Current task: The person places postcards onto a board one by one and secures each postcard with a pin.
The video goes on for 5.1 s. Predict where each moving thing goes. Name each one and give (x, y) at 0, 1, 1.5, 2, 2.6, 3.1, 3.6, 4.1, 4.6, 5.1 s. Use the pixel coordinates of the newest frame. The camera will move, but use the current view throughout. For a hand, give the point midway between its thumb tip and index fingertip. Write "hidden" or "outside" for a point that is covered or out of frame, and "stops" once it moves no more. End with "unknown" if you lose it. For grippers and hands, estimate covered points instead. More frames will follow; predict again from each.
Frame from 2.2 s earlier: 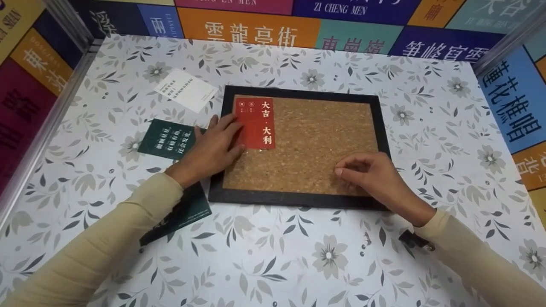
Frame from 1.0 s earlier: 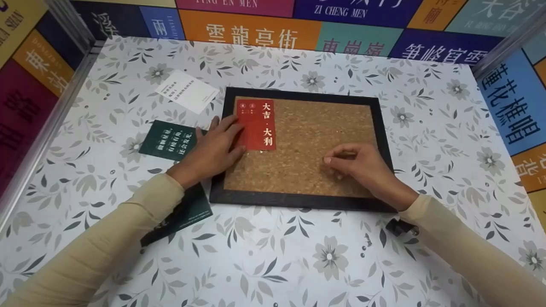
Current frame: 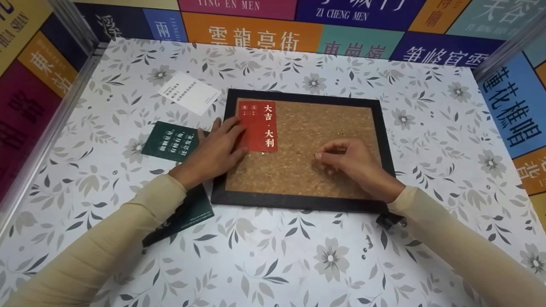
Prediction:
small metal pushpin: (315, 154) (311, 147) (309, 140) (306, 136) (304, 131) (300, 127) (295, 122) (292, 117) (286, 113) (281, 108)
right hand: (321, 153) (317, 146) (316, 139) (313, 134) (310, 129) (307, 124) (302, 120) (298, 116) (292, 113) (288, 108)

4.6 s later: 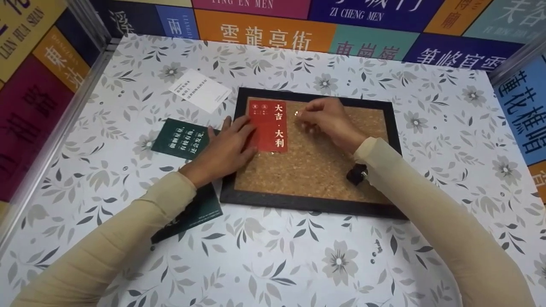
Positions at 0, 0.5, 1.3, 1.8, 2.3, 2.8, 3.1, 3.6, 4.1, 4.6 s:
small metal pushpin: (297, 113) (292, 108) (285, 103) (283, 103) (281, 104) (281, 105) (282, 104) (283, 103) (283, 104) hidden
right hand: (303, 113) (299, 108) (292, 102) stops

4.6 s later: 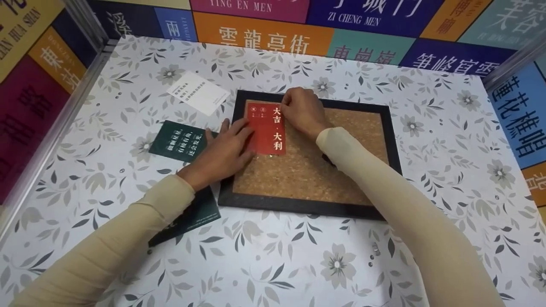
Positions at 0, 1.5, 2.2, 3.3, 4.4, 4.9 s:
left hand: (261, 134) (249, 141) (231, 163) (205, 190) (174, 209) (176, 211)

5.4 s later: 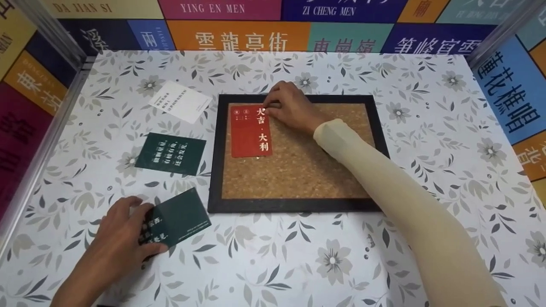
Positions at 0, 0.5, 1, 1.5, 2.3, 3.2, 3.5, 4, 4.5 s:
dark green postcard with horizontal white text and fine print: (173, 220) (172, 219) (166, 214) (162, 217) (157, 209) (200, 187) (213, 179) (234, 172) (251, 170)
left hand: (166, 221) (164, 220) (157, 211) (148, 207) (145, 198) (188, 175) (201, 168) (220, 161) (239, 158)

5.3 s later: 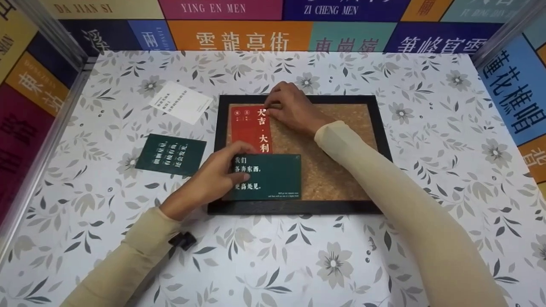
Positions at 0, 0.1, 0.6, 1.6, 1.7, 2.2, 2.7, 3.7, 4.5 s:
left hand: (259, 162) (259, 162) (260, 162) (261, 163) (261, 164) (262, 165) (259, 170) (252, 181) (252, 182)

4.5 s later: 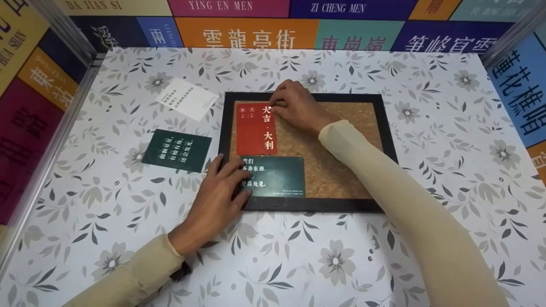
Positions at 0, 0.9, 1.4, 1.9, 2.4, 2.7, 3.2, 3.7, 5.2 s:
right hand: (276, 105) (278, 110) (294, 123) (313, 135) (323, 147) (329, 151) (339, 158) (344, 163) (372, 211)

